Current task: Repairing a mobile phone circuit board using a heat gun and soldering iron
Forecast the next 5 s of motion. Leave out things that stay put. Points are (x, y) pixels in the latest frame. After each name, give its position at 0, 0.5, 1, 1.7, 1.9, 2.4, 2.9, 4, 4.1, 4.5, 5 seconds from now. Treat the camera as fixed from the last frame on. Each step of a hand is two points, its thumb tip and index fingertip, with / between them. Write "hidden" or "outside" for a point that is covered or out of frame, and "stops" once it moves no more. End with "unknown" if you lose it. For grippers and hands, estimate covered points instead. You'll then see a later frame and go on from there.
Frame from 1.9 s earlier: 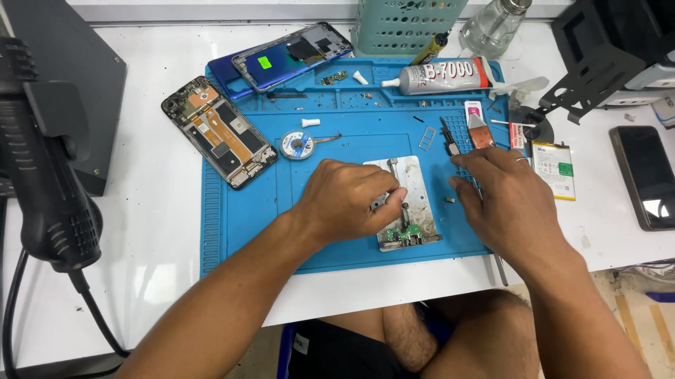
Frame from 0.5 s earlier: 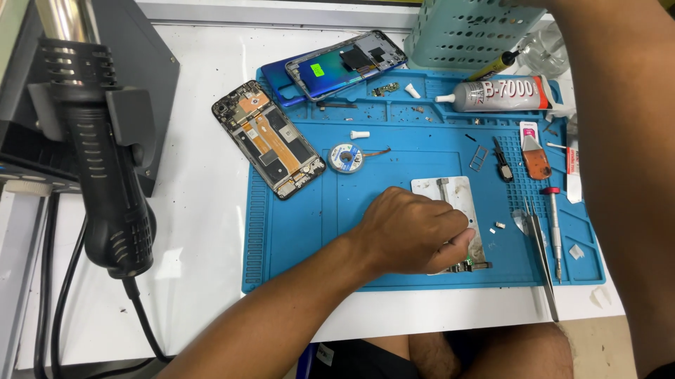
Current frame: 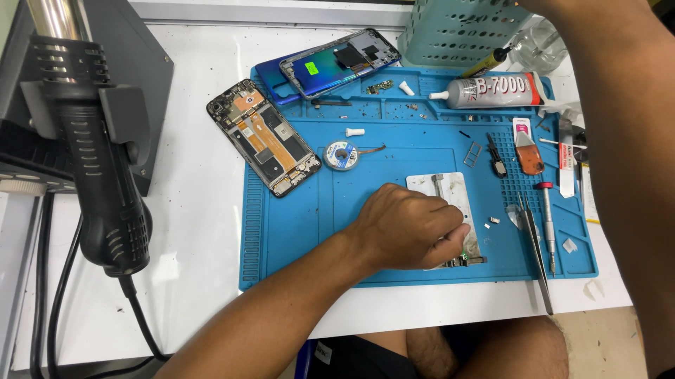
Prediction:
flux syringe with metal plunger: hidden hidden (502, 167) (429, 172) (445, 168) (537, 169) (538, 170) (503, 177) (503, 178) (496, 179) (498, 183)
left hand: (461, 222)/(434, 235) (459, 204)/(455, 177) (481, 226)/(479, 168) (451, 194)/(465, 176) (459, 188)/(460, 169) (549, 167)/(555, 154) (548, 158)/(547, 182) (503, 166)/(505, 197) (504, 169)/(504, 201) (494, 169)/(496, 200) (499, 174)/(498, 205)

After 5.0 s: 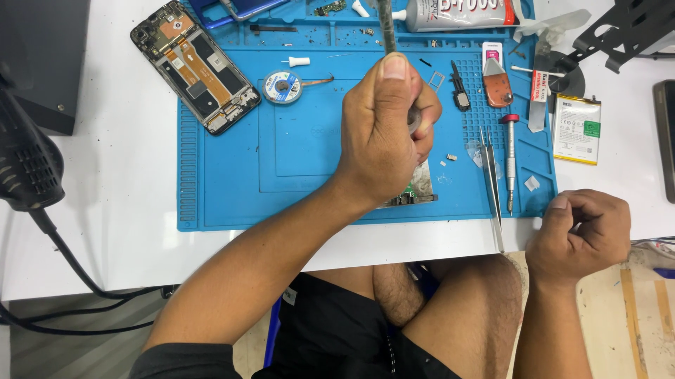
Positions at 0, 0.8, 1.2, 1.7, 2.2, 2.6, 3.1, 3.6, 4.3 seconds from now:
flux syringe with metal plunger: (401, 78) (394, 65) (389, 64) (387, 67) (390, 69) (399, 72) stops
left hand: (394, 62)/(408, 110) (373, 45)/(407, 72) (376, 44)/(399, 86) (374, 51)/(397, 93) (380, 53)/(399, 96) (388, 54)/(407, 96) (397, 57)/(414, 98) (395, 56)/(412, 97) (392, 62)/(414, 101)

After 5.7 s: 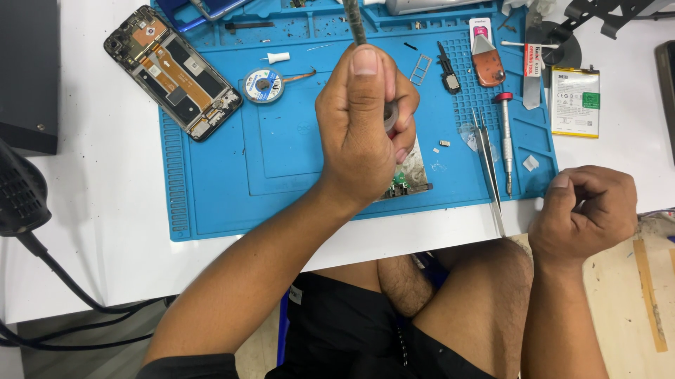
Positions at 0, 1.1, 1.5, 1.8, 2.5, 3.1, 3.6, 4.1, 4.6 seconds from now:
flux syringe with metal plunger: (376, 74) (375, 85) (373, 87) (373, 91) (373, 93) (378, 97) (379, 97) (375, 95) (352, 78)
left hand: (361, 58)/(392, 96) (361, 70)/(393, 109) (362, 73)/(392, 110) (362, 76)/(390, 110) (360, 81)/(391, 115) (368, 86)/(395, 117) (369, 87)/(397, 116) (363, 82)/(391, 114) (337, 64)/(369, 100)

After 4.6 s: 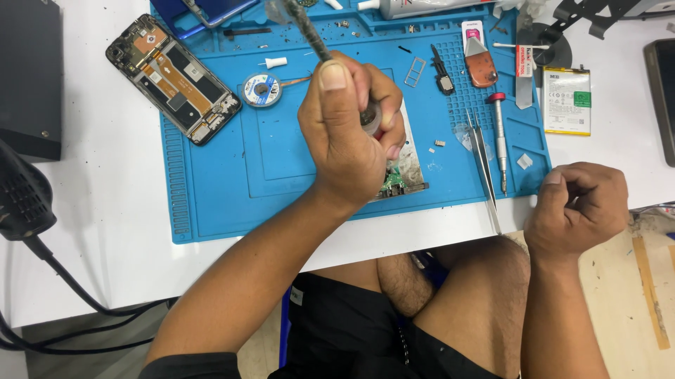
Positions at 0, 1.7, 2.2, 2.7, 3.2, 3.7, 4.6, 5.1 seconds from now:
small silver charging port connector: (440, 142) (440, 142) (440, 142) (440, 142) (440, 142) (436, 149) (387, 188) (386, 187)
right hand: (562, 171)/(556, 182) (564, 170)/(561, 178) (564, 178)/(558, 183) (562, 177)/(557, 183) (459, 162)/(461, 145) (446, 147)/(443, 139) (402, 192)/(398, 175) (401, 191)/(398, 176)

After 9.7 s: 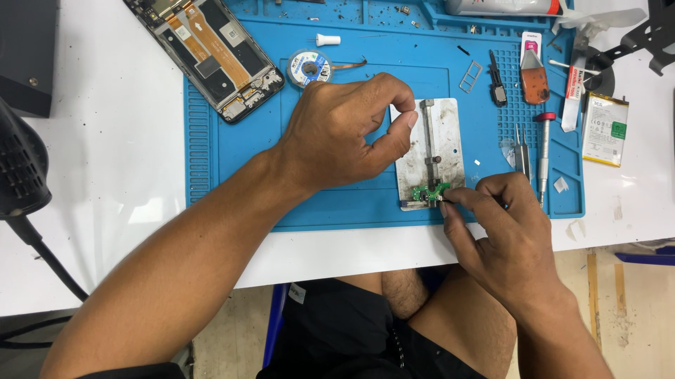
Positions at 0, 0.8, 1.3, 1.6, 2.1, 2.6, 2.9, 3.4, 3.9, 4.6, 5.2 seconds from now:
black hot air gun: (13, 163) (13, 163) (13, 163) (13, 163) outside outside hidden hidden hidden outside (590, 70)
long metal tweezers: (524, 181) (524, 181) (524, 181) (524, 181) (524, 181) (524, 181) (524, 181) (524, 181) (514, 187) (627, 268) (542, 274)
left hand: (406, 111)/(403, 113) (410, 113)/(407, 114) (410, 103)/(407, 101) (209, 14)/outside outside/(12, 114) outside outside unknown
right hand: (450, 204)/(452, 189) (472, 244)/(482, 227) (491, 298)/(494, 294) (487, 287)/(493, 278) (480, 286)/(486, 275) (485, 290)/(487, 282) (532, 294)/(537, 290) (590, 263)/(587, 251) (514, 244)/(517, 206) (625, 262)/(602, 256) (548, 291)/(543, 259)

